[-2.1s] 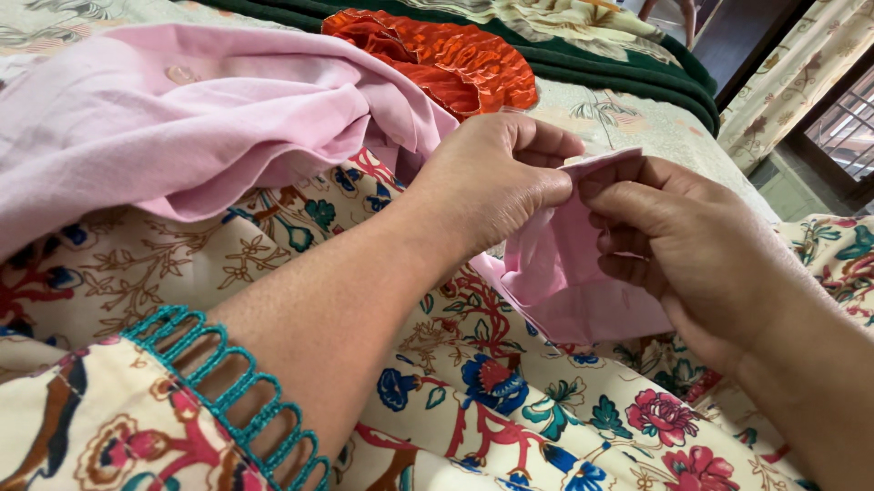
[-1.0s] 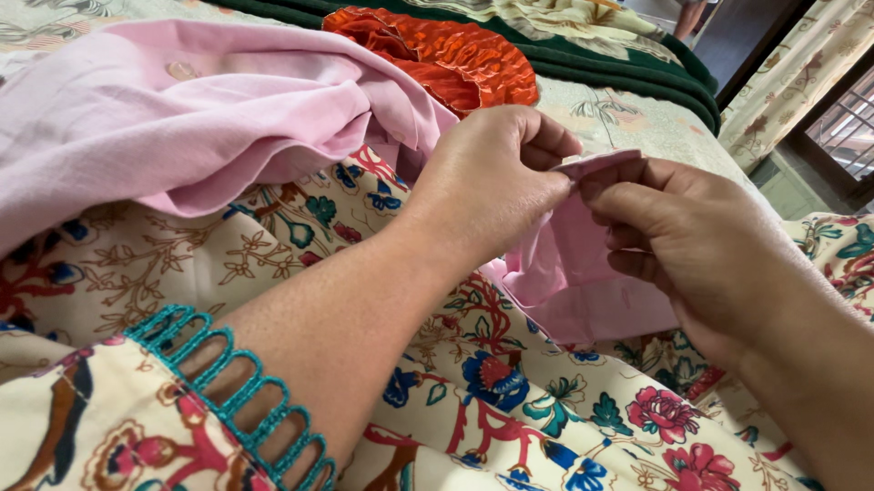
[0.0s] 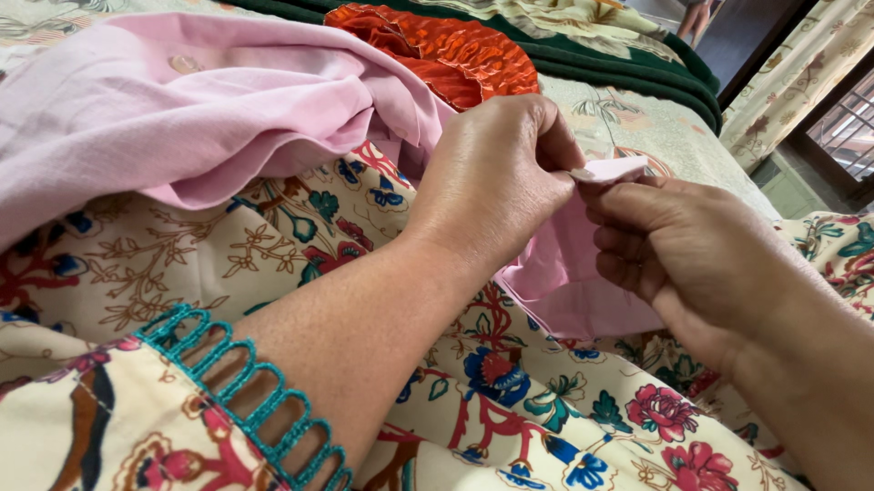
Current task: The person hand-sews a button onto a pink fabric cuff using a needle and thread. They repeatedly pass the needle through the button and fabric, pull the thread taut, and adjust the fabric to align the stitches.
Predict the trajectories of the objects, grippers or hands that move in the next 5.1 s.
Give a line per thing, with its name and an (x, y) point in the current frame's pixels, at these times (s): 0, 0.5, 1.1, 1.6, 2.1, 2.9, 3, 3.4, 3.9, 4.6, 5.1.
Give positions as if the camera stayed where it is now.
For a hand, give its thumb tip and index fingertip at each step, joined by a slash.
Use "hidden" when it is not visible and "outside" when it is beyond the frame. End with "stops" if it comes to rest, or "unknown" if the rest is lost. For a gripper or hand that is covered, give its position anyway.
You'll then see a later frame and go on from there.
small cream button: (582, 175) (588, 178) (581, 156) (579, 157) (582, 159) (586, 174) (588, 173) (591, 175) (591, 175) (582, 178) (577, 167)
left hand: (563, 176)/(567, 166) (571, 177)/(578, 166) (563, 166)/(588, 155) (561, 168)/(583, 153) (574, 160)/(584, 153) (582, 163)/(580, 167) (582, 161)/(580, 167) (584, 164)/(582, 168) (584, 163)/(584, 169) (582, 161)/(578, 176) (576, 146)/(574, 170)
right hand: (608, 193)/(594, 202) (608, 191)/(591, 198) (603, 183)/(585, 186) (601, 183)/(581, 187) (602, 187)/(583, 188) (595, 193)/(583, 199) (593, 193)/(586, 201) (597, 188)/(582, 193) (600, 187)/(586, 188) (597, 187)/(583, 185) (608, 191)/(586, 204)

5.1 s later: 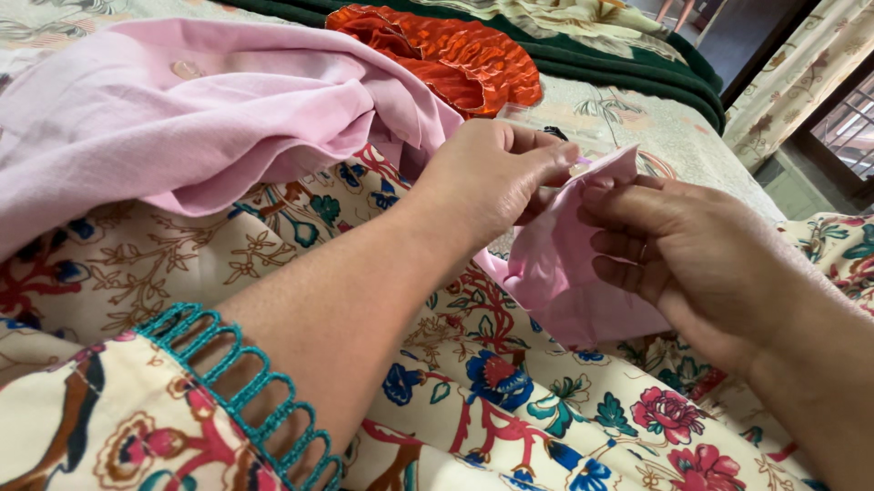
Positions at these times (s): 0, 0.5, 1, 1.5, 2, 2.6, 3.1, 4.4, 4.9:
pink shirt cuff: (565, 248) (565, 248) (565, 252) (561, 247) (562, 248) (561, 248) (562, 246) (576, 269) (575, 269)
left hand: (576, 148)/(574, 172) (581, 159)/(576, 176) (582, 165)/(575, 177) (570, 155)/(564, 171) (569, 154)/(564, 169) (573, 157)/(567, 171) (574, 158)/(567, 175) (582, 191)/(566, 190) (588, 180)/(569, 175)
right hand: (608, 194)/(586, 206) (604, 197)/(582, 201) (607, 196)/(586, 197) (603, 188)/(578, 210) (604, 194)/(578, 212) (607, 192)/(579, 209) (608, 191)/(581, 207) (599, 203)/(591, 200) (590, 209)/(579, 213)

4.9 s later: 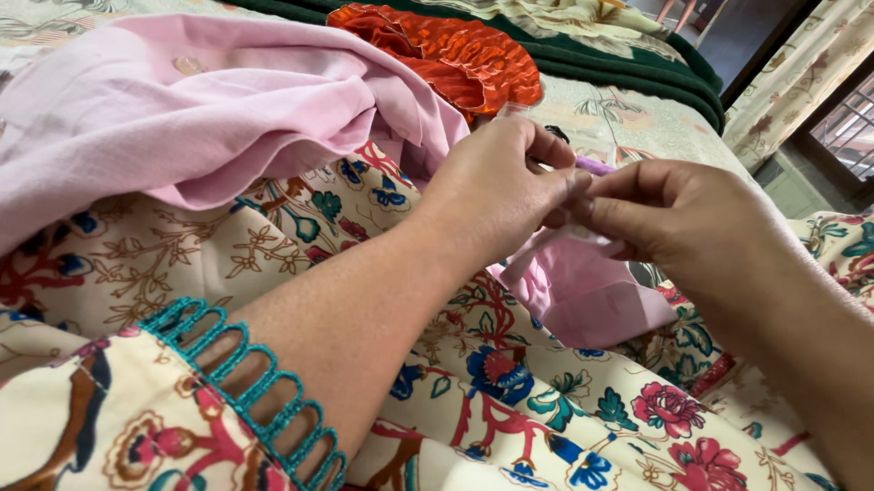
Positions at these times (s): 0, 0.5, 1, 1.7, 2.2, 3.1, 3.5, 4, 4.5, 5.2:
pink shirt cuff: (574, 266) (573, 267) (573, 266) (574, 277) (586, 267) (595, 270) (591, 268) (593, 269) (589, 264) (589, 259)
sewing needle with thread: hidden (592, 181) hidden hidden (593, 169) (594, 177) (637, 168) hidden hidden hidden
left hand: (586, 177)/(567, 171) (595, 165)/(570, 148) (584, 178)/(568, 148) (618, 110)/(615, 200) (593, 165)/(598, 212) (588, 192)/(594, 212) (574, 211)/(579, 221) (571, 210)/(581, 221) (552, 204)/(562, 218) (542, 201)/(551, 210)
right hand: (588, 206)/(577, 210) (609, 183)/(589, 189) (594, 189)/(581, 187) (615, 176)/(594, 202) (608, 160)/(593, 173) (600, 169)/(596, 176) (658, 127)/(659, 118) (641, 136)/(644, 100) (740, 66)/(746, 55) (676, 166)/(640, 158)

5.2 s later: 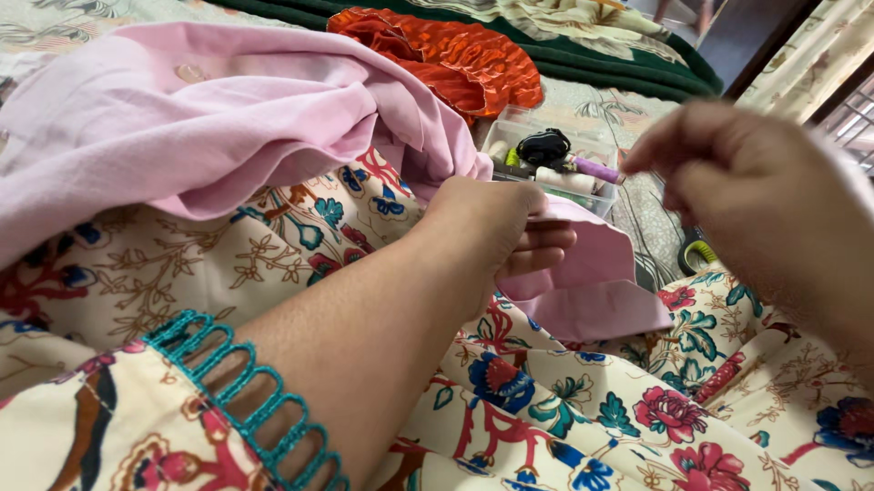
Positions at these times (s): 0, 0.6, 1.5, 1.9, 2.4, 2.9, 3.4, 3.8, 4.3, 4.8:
sewing needle with thread: hidden (558, 200) (568, 199) (563, 201) (561, 203) (569, 196) (567, 195) (571, 193) (616, 153) (639, 155)
left hand: (540, 204)/(549, 212) (547, 198)/(563, 207) (558, 198)/(563, 207) (567, 201)/(572, 208) (569, 202)/(572, 210) (546, 199)/(554, 208) (545, 196)/(552, 201) (543, 199)/(548, 199) (540, 201)/(543, 207) (542, 200)/(545, 207)
right hand: (674, 170)/(638, 161) (570, 206)/(586, 204) (581, 204)/(587, 212) (571, 203)/(588, 208) (569, 204)/(585, 207) (579, 200)/(591, 206) (583, 202)/(596, 201) (586, 198)/(598, 199) (629, 155)/(638, 163) (661, 155)/(672, 166)

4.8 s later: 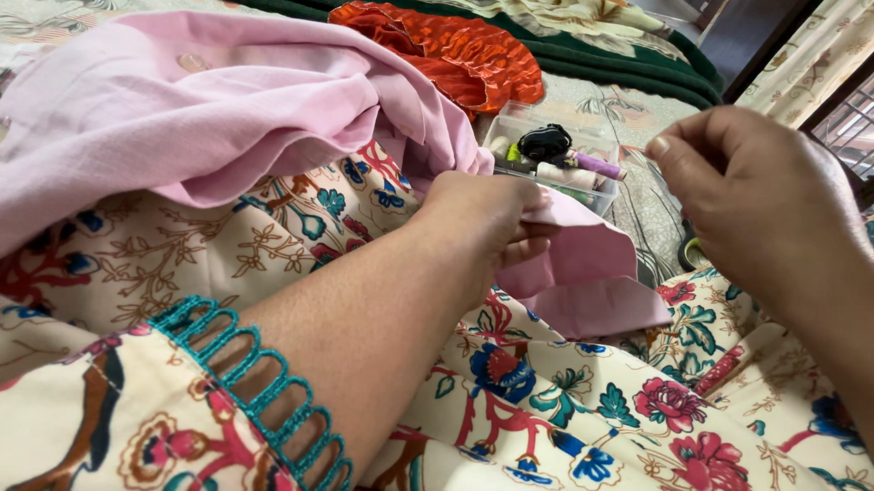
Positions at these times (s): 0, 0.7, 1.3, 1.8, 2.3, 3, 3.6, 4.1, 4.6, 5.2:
sewing needle with thread: (638, 150) (618, 118) (629, 137) hidden hidden (589, 170) (579, 180) (569, 178) (575, 166) (569, 173)
small cream button: (545, 196) (556, 198) hidden hidden hidden (559, 195) (562, 192) (559, 197) stops
left hand: (541, 195)/(544, 202) (548, 198)/(551, 206) (555, 199)/(561, 209) (533, 181)/(536, 193) (531, 182)/(533, 193) (545, 188)/(547, 208) (558, 191)/(558, 203) (553, 199)/(553, 204) (563, 203)/(558, 204) (564, 198)/(560, 202)
right hand: (660, 150)/(671, 162) (644, 105)/(609, 131) (660, 125)/(634, 146) (779, 112)/(792, 94) (834, 105)/(830, 95) (623, 169)/(599, 162) (602, 179)/(599, 168) (601, 175)/(590, 165) (592, 162)/(596, 150) (581, 166)/(589, 155)

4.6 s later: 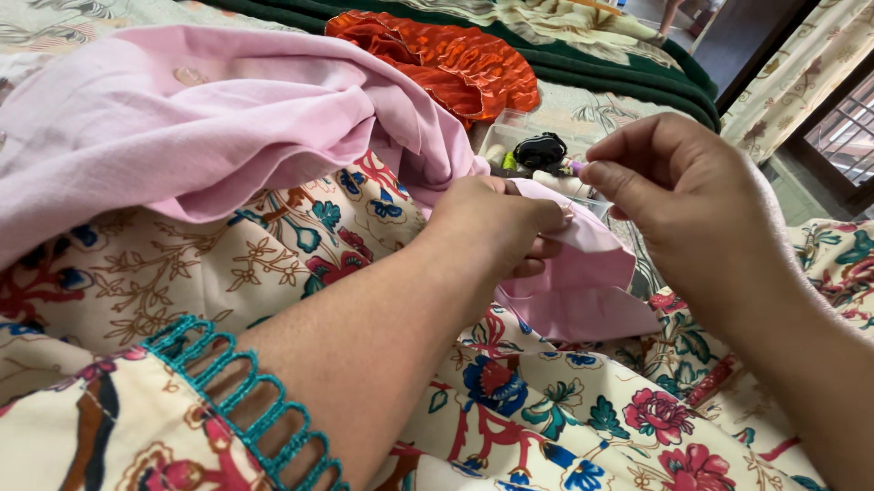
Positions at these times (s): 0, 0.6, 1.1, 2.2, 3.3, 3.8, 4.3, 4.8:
left hand: (565, 214)/(560, 215) (566, 209)/(562, 212) (561, 207)/(560, 210) (566, 198)/(564, 206) (555, 190)/(555, 201) (547, 186)/(550, 192) (555, 150)/(559, 186) (588, 194)/(566, 184)
right hand: (594, 173)/(598, 162) (584, 177)/(591, 167) (579, 179)/(589, 170) (583, 186)/(577, 177) (581, 165)/(572, 181) (560, 191)/(554, 178) (615, 205)/(579, 179) (616, 200)/(581, 190)

